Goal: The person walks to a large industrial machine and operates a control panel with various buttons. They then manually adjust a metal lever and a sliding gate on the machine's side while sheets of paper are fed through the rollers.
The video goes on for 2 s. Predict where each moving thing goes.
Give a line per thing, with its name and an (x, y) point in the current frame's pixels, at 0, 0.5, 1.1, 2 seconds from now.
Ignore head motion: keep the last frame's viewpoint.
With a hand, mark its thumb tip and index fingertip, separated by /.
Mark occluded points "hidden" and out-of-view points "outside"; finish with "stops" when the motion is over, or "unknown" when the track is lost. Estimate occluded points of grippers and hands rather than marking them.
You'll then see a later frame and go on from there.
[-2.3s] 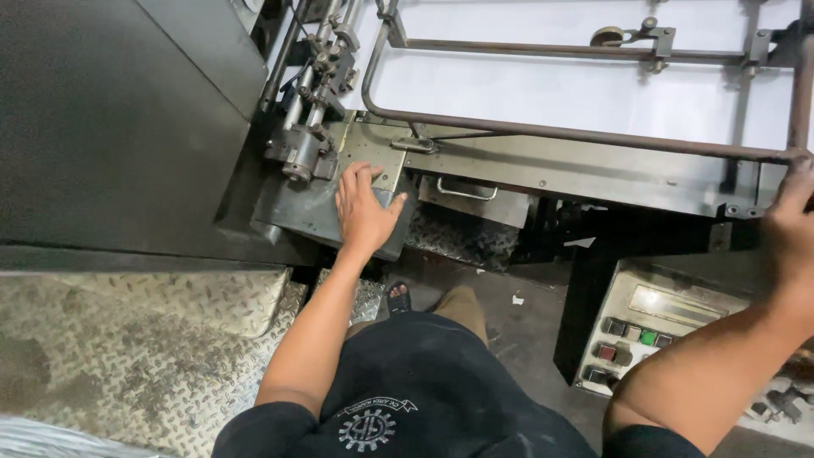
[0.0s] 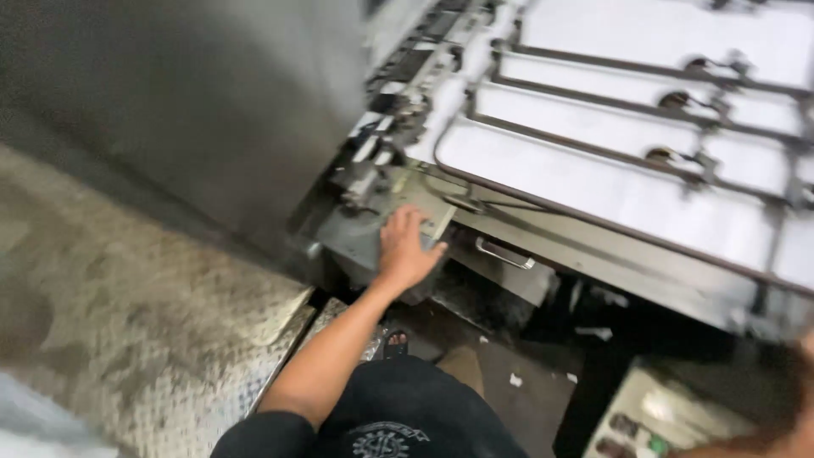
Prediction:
right hand: (779, 256)/(772, 263) outside outside outside

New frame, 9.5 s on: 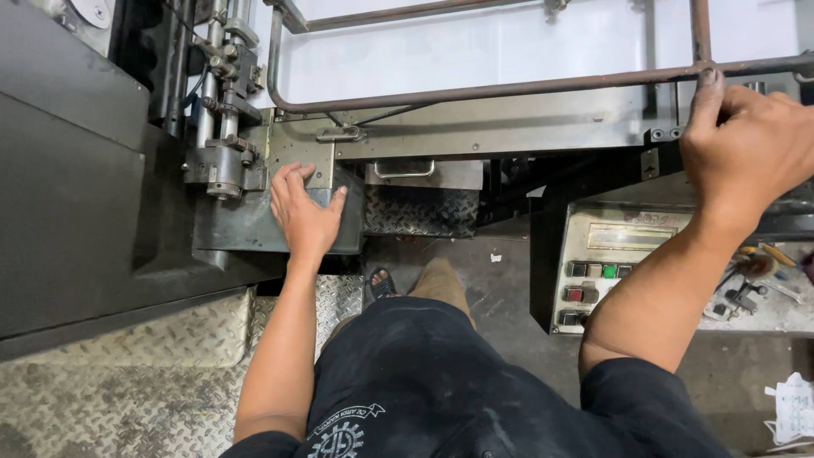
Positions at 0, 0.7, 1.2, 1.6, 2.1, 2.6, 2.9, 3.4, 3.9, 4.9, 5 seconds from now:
right hand: (720, 97)/(715, 113) (714, 96)/(707, 113) (714, 93)/(704, 119) (715, 90)/(702, 120) (716, 88)/(700, 120) (711, 84)/(693, 104) (721, 97)/(716, 109) (720, 70)/(721, 92) (722, 67)/(722, 93) (724, 91)/(723, 102) (721, 88)/(721, 100)

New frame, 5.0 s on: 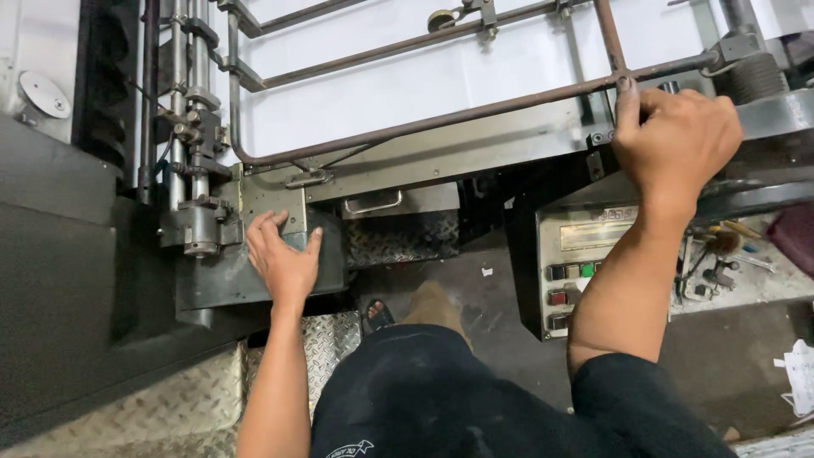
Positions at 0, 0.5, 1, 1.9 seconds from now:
right hand: (634, 97)/(639, 107) (635, 96)/(643, 104) (637, 98)/(640, 114) (625, 87)/(625, 121)

